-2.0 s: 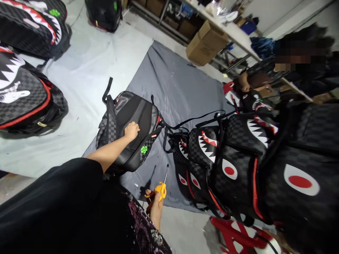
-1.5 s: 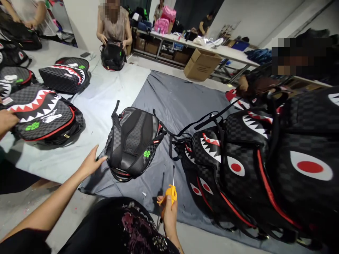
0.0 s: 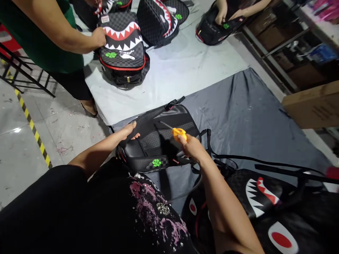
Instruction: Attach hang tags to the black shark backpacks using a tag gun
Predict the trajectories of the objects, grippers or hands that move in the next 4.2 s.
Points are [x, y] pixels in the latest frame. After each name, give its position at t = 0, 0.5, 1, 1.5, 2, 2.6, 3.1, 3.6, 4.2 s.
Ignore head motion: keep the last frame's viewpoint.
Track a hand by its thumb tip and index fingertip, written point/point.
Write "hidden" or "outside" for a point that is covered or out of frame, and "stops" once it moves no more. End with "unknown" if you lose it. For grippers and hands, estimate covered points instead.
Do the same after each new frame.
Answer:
black checkered shark backpack: [158, 138] [159, 140] [158, 139] [161, 139] [166, 143] [169, 140] [172, 140] [178, 139] [178, 139]
yellow gun tool with metal nozzle: [179, 133] [200, 152] [218, 184] [224, 191] [170, 203] [154, 182] [159, 177] [161, 182] [160, 190]
left hand: [137, 123]/[140, 128] [152, 146]/[154, 135] [156, 156]/[158, 152] [169, 175]/[172, 164] [139, 135]/[140, 138] [146, 134]/[149, 140] [148, 127]/[156, 136] [151, 123]/[162, 137] [154, 123]/[164, 140]
right hand: [173, 139]/[172, 145] [193, 155]/[195, 160] [212, 184]/[213, 192] [215, 194]/[216, 198] [167, 208]/[168, 210] [151, 186]/[154, 186] [156, 177]/[158, 180] [157, 181]/[159, 184] [156, 187]/[157, 188]

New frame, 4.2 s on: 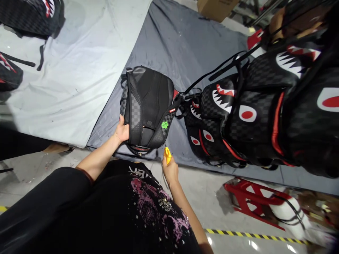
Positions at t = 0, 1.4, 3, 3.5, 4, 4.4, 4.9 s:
black checkered shark backpack: [148, 109] [147, 108] [162, 129] [187, 138] [165, 122] [161, 122] [156, 115]
yellow gun tool with metal nozzle: [168, 155] [161, 170] [188, 168] [181, 153] [175, 139] [171, 130] [157, 154]
left hand: [120, 115]/[140, 120] [146, 146]/[153, 133] [151, 120]/[155, 115] [204, 155]/[192, 150] [177, 105]/[168, 105] [170, 97]/[162, 103] [160, 91]/[154, 97]
right hand: [164, 156]/[166, 156] [158, 174]/[159, 172] [189, 174]/[180, 167] unknown

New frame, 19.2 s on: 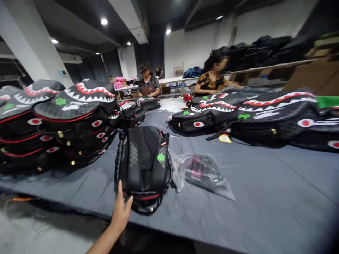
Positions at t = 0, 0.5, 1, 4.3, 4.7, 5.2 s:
black checkered shark backpack: [144, 166] [136, 163] [141, 162] [138, 185] [121, 182] [142, 169]
clear plastic bag of supplies: [201, 175] [201, 175] [201, 173] [203, 185] stops
small green lighter: hidden hidden hidden [176, 170] [150, 172] [181, 185]
left hand: [127, 199]/[119, 184] [141, 183]/[139, 167] [146, 177]/[145, 167] [113, 178]/[116, 176] [122, 167]/[121, 153] [162, 192]/[165, 173]

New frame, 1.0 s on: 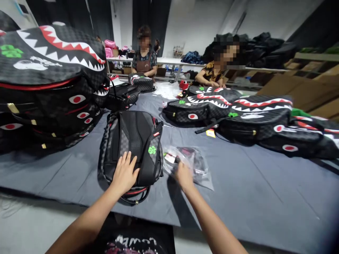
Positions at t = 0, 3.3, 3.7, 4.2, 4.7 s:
black checkered shark backpack: [132, 152] [128, 176] [110, 177] [134, 161] [125, 188]
clear plastic bag of supplies: [190, 164] [206, 192] stops
small green lighter: hidden [169, 163] [142, 163] [172, 177] [184, 163]
left hand: [137, 168]/[136, 157] [99, 168]/[103, 164] [114, 171]/[113, 148] [158, 194]/[163, 172] [83, 166]/[80, 153]
right hand: [180, 169]/[178, 164] [168, 170]/[170, 160] [140, 177]/[144, 167] [169, 180]/[172, 172] [177, 176]/[181, 163]

